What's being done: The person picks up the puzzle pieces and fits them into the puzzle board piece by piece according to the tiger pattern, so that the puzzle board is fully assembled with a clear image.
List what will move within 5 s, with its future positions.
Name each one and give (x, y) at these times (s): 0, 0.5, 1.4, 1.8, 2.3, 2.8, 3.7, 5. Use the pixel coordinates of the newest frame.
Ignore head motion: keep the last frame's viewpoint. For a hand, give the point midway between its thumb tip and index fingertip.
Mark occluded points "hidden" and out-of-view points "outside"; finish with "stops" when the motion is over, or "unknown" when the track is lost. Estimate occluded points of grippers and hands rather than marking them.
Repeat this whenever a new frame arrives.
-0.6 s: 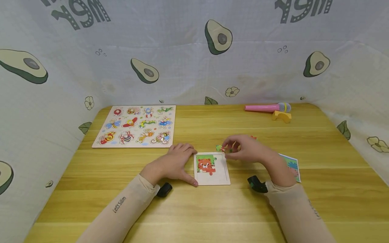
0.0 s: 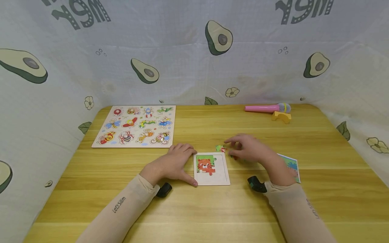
green jigsaw piece with tiger front paw: (220, 148) (220, 148) (223, 147) (225, 145) (225, 145) (226, 145) (214, 156) (202, 176)
right hand: (234, 150) (231, 150) (233, 149) (233, 147) (234, 148) (234, 148) (224, 159) (212, 178)

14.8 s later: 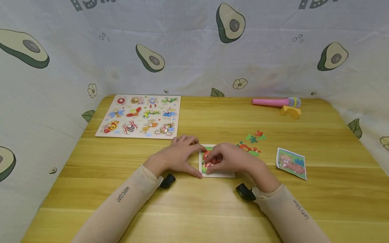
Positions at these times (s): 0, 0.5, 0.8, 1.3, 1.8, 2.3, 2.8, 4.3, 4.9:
orange jigsaw piece with striped tiger back: (243, 146) (243, 146) (243, 146) (243, 146) (243, 147) (243, 147) (241, 148) (224, 160) (222, 159)
right hand: (214, 169) (216, 168) (232, 151) (261, 145) (249, 147) (251, 146) (252, 144) (234, 157) (230, 159)

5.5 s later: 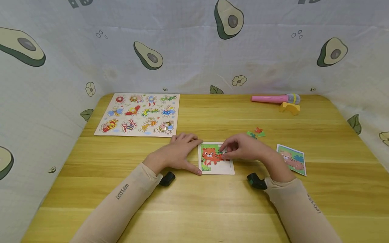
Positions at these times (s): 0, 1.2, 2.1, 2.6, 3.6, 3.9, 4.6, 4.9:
right hand: (229, 156) (229, 157) (258, 150) (266, 145) (268, 133) stops

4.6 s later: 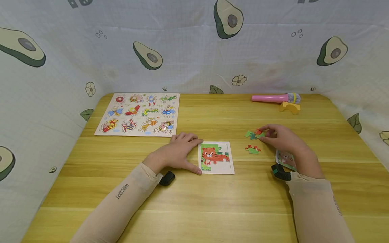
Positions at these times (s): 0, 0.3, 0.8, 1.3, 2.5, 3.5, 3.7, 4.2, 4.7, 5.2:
green and orange jigsaw piece with tiger hind leg: (260, 134) (259, 134) (259, 134) (259, 134) (253, 137) (225, 162) stops
right hand: (267, 135) (268, 135) (268, 135) (268, 134) (263, 135) (238, 160) (238, 160) (236, 161) (235, 163) (232, 165)

